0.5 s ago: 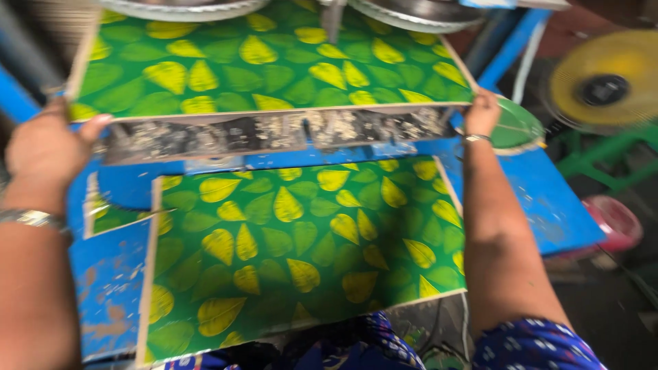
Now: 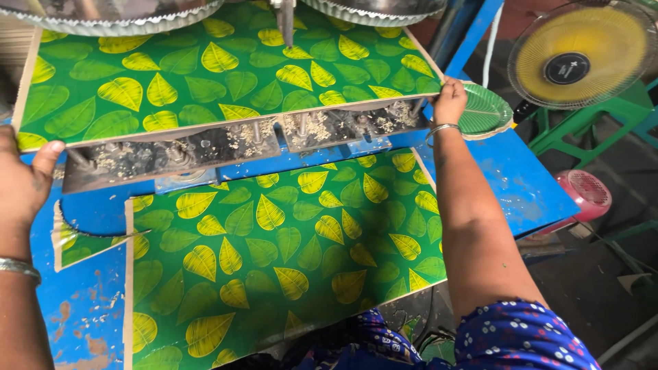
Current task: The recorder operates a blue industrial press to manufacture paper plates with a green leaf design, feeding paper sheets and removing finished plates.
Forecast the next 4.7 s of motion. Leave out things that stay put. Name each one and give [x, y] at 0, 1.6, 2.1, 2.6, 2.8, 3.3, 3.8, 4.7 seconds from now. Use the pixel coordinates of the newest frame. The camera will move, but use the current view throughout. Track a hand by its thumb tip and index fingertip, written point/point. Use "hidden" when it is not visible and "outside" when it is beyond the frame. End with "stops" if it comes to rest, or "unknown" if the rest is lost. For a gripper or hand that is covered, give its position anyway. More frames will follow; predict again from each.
green leaf-print paper sheet: [231, 72] [226, 72] [226, 70] [231, 64] [235, 60] [241, 37] [267, 26] hidden
curved green paper offcut: [82, 244] [82, 244] [82, 244] [82, 244] [82, 244] [82, 244] [82, 244] [99, 235]
left hand: [58, 146]/[31, 143] [52, 154]/[51, 172] unknown
right hand: [449, 79]/[441, 77] [448, 78]/[443, 75] [450, 78]/[444, 76] [454, 67]/[449, 64] [462, 57]/[455, 55] [474, 37]/[467, 36] [424, 178]/[431, 161] [501, 255]/[512, 240]

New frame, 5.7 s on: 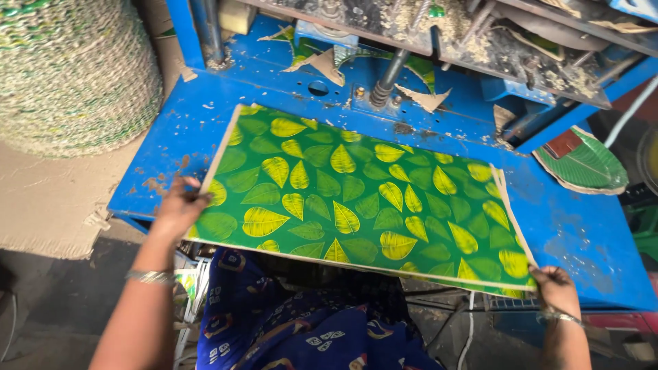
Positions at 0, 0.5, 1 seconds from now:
green leaf-print paper sheet: [358, 195] [208, 214] [148, 180]
right hand: [533, 265]/[538, 274] [489, 177]/[488, 173] [349, 131]/[354, 114]

